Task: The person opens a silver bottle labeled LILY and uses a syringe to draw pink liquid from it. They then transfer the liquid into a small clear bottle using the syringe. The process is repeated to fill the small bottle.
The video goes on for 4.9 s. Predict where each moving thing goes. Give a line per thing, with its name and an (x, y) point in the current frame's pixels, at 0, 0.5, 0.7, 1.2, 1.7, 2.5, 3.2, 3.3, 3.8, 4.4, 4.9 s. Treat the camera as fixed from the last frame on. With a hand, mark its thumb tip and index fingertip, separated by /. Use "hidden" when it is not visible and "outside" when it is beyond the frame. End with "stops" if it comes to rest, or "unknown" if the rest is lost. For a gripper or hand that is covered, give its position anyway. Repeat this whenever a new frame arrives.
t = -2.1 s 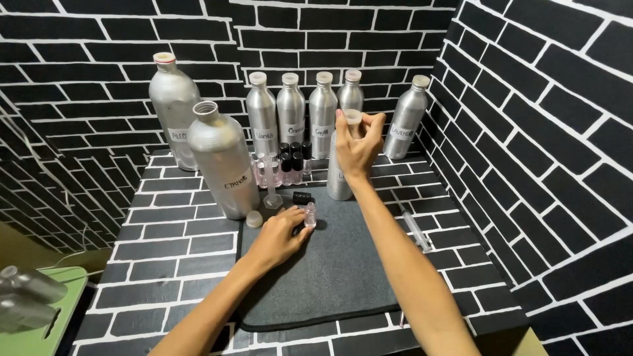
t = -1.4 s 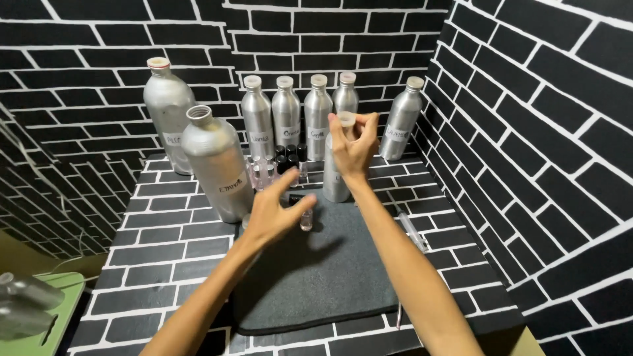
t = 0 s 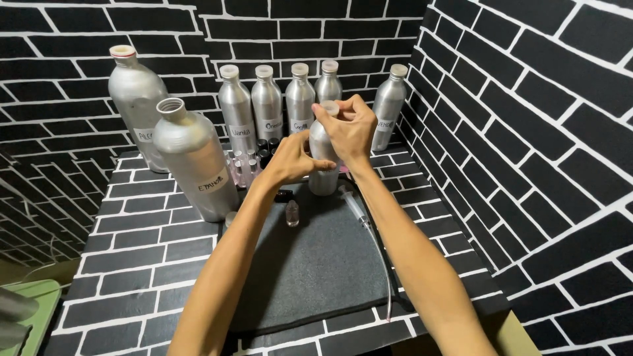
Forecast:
translucent white plastic bottle stopper: (329, 108) (330, 107) (327, 105) (327, 107) (327, 107) (332, 109) (335, 106) (337, 105) (333, 107) (342, 111) (344, 170)
left hand: (338, 166)/(326, 145) (337, 166)/(325, 146) (338, 168)/(327, 148) (340, 167)/(326, 145) (342, 172)/(330, 153) (343, 174)/(334, 153) (344, 172)/(334, 157) (344, 172)/(334, 156) (345, 173)/(334, 156) (347, 173)/(334, 156) (348, 173)/(312, 116)
right hand: (312, 107)/(330, 108) (306, 106)/(337, 106) (305, 103)/(333, 116) (316, 109)/(338, 117) (318, 110)/(334, 116) (320, 117)/(339, 114) (324, 119)/(338, 117) (334, 117)/(329, 108) (328, 115)/(339, 116) (345, 124)/(339, 98) (345, 183)/(347, 161)

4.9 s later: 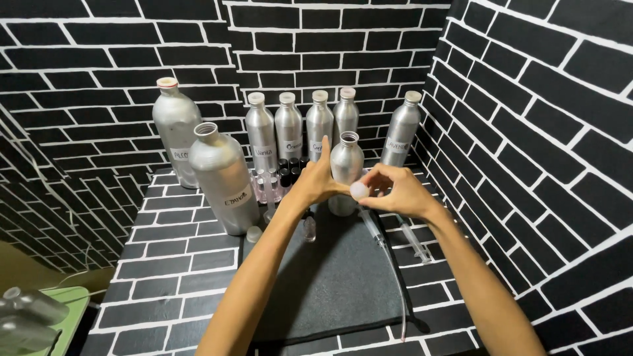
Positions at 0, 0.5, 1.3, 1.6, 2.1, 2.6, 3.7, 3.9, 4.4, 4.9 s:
translucent white plastic bottle stopper: (359, 190) (361, 203) (330, 214) (319, 215) (321, 212) (318, 206) stops
plastic syringe with long flexible tube: (373, 228) (373, 228) hidden hidden hidden hidden (367, 240) (356, 236) (338, 242) (324, 255)
left hand: (363, 193)/(329, 139) (364, 196)/(328, 138) (296, 209)/(297, 195) (303, 236)/(296, 210) (314, 241)/(309, 228) (313, 243)/(308, 232) stops
right hand: (360, 203)/(361, 182) (362, 216)/(357, 190) (331, 228)/(330, 211) (325, 223)/(321, 213) (322, 221)/(332, 217) (321, 224)/(319, 216) (375, 243)/(361, 236) (361, 244)/(352, 239) (338, 242)/(337, 232) (325, 250)/(327, 243)

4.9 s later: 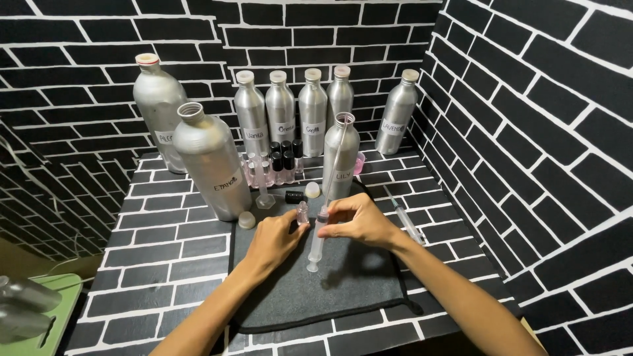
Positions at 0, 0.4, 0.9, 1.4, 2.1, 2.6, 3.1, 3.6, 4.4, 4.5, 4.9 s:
plastic syringe with long flexible tube: (318, 239) (308, 231) (286, 217) (263, 188) (288, 151) (289, 145) (293, 142) stops
left hand: (307, 226)/(301, 218) (306, 229)/(303, 220) (305, 224)/(292, 233) (305, 226)/(297, 221) (307, 227)/(300, 218) (274, 178)/(264, 160) (280, 156)/(278, 149) (273, 153)/(275, 153) (274, 156)/(276, 159) stops
right hand: (319, 235)/(321, 227) (310, 214)/(313, 209) (292, 198)/(297, 198) (275, 166)/(282, 172) (305, 133)/(310, 146) (308, 130)/(310, 141) (311, 126)/(309, 135) (307, 130)/(301, 130) (313, 125)/(303, 129) stops

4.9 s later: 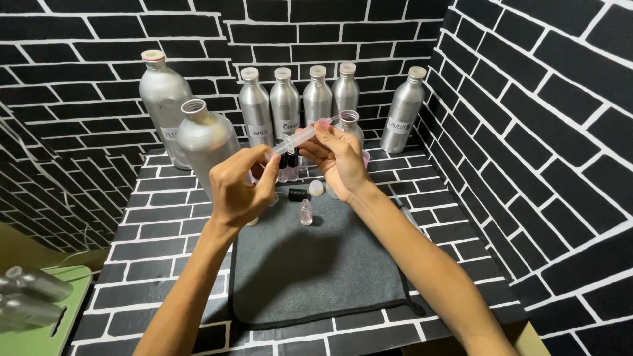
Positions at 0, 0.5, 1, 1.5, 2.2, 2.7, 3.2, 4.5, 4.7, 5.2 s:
plastic syringe with long flexible tube: (299, 138) (298, 139) (298, 140) (297, 140) (297, 141) (296, 142) (296, 143) (295, 147) (292, 153) (287, 175)
left hand: (274, 154)/(277, 156) (272, 156)/(273, 158) (269, 157)/(271, 162) (268, 160)/(269, 162) (267, 160)/(267, 163) (264, 161)/(265, 165) (264, 162)/(263, 168) (258, 179)/(263, 180) (247, 182)/(254, 200) (266, 182)/(275, 177)
right hand: (319, 122)/(309, 125) (322, 121)/(310, 127) (323, 121)/(313, 128) (324, 121)/(314, 128) (325, 120)/(315, 128) (325, 120)/(315, 127) (325, 117)/(317, 128) (325, 117)/(310, 122) (321, 121)/(305, 123) (312, 143)/(299, 142)

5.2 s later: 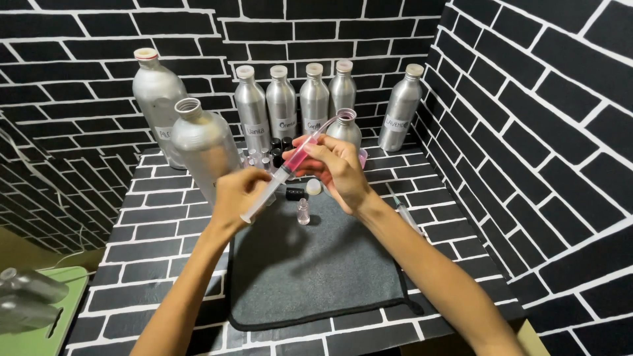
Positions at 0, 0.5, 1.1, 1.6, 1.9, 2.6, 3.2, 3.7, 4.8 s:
plastic syringe with long flexible tube: (282, 174) (300, 211) (329, 231) (351, 235) (364, 230) (366, 228) (371, 223) (382, 223) (404, 188)
clear plastic measuring cylinder: (262, 168) (262, 168) (262, 168) (262, 168) (262, 168) (265, 175) (313, 205) (312, 206) (286, 197)
left hand: (261, 181)/(271, 176) (311, 226)/(294, 210) (304, 214)/(297, 211) (305, 214)/(291, 207) (279, 194)/(266, 190) (268, 181)/(264, 171) (314, 209)/(311, 203) (313, 230)/(317, 220) (276, 221)/(278, 219)
right hand: (307, 142)/(294, 140) (307, 184)/(299, 178) (319, 205)/(318, 200) (334, 218)/(330, 206) (343, 216)/(346, 207) (346, 217)/(349, 207) (351, 210)/(352, 200) (351, 215)/(348, 198) (392, 189)/(388, 172)

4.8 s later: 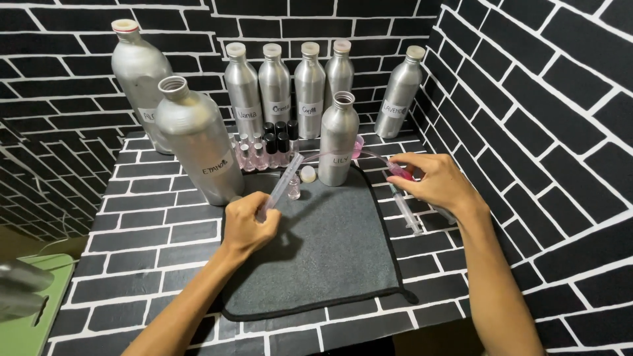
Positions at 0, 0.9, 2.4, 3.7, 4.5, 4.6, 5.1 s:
plastic syringe with long flexible tube: (404, 178) (397, 186) (364, 180) (338, 196) stops
left hand: (269, 211)/(272, 208) (261, 215)/(259, 214) (295, 213)/(298, 202) (289, 202)/(288, 183) (289, 205)/(285, 192) (289, 205)/(286, 192) (284, 207)/(284, 199)
right hand: (391, 179)/(387, 161) (378, 184)/(372, 165) (349, 181)/(345, 164) (349, 242)/(322, 185) (352, 225)/(327, 194) stops

